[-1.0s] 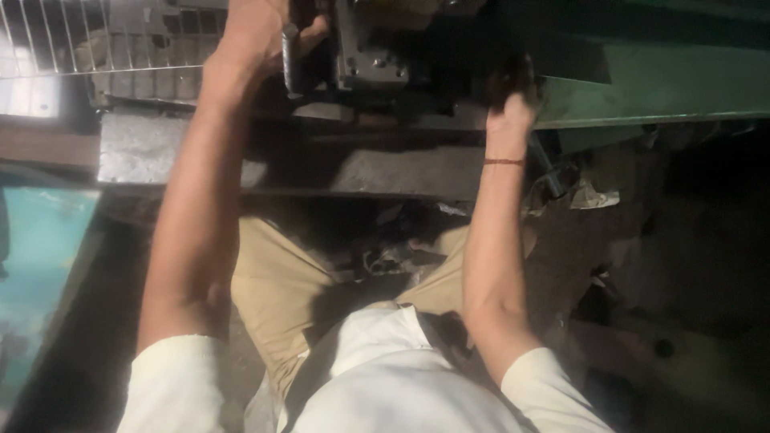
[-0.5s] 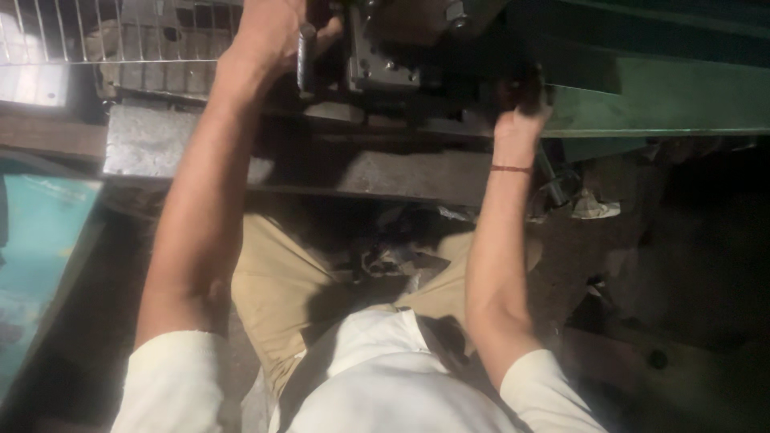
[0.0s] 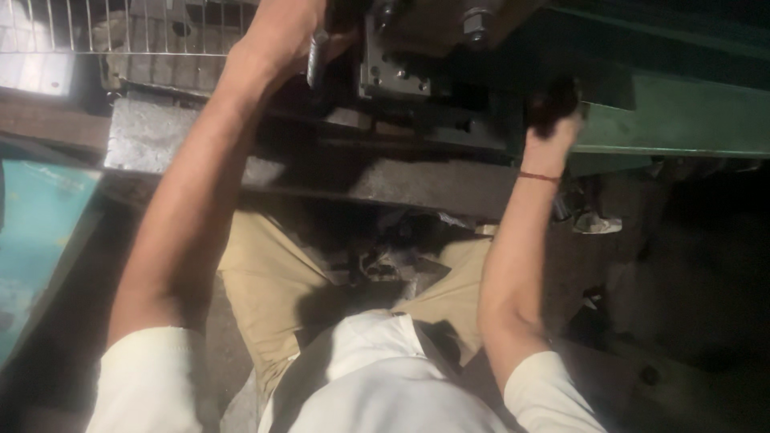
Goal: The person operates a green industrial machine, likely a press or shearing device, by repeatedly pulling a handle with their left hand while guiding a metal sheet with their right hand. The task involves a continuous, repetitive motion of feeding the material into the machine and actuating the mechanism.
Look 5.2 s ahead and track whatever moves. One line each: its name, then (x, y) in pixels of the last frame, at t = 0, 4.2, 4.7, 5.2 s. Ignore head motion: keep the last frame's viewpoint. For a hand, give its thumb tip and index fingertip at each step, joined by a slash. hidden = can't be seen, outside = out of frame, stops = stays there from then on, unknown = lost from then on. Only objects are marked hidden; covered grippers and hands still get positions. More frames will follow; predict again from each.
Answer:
right hand: (578, 88)/(569, 70) (542, 82)/(543, 71) (540, 81)/(532, 72) (551, 92)/(551, 77)

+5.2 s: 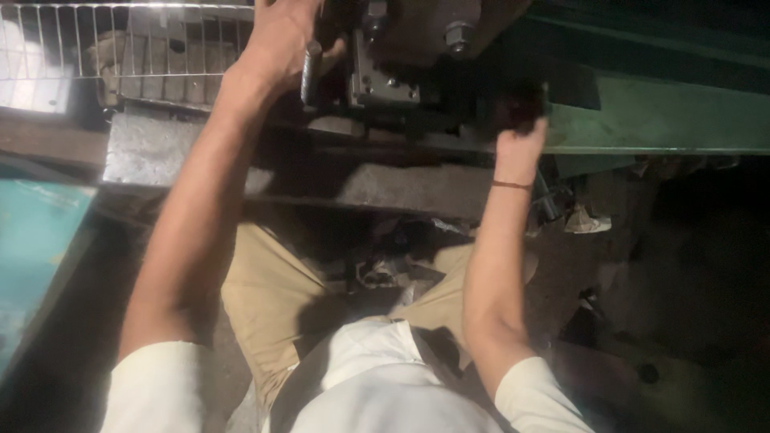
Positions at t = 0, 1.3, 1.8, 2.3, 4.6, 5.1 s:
ladder-like metal grid strip: (138, 41) hidden (208, 40) (238, 55) (173, 57) (171, 60)
left hand: (337, 44)/outside (238, 36)/(229, 12) outside outside (346, 30)/(338, 21) unknown
right hand: (541, 98)/(540, 84) (565, 81)/(548, 57) (582, 94)/(565, 69) (592, 82)/(574, 58) (545, 100)/(544, 74) (540, 91)/(538, 86)

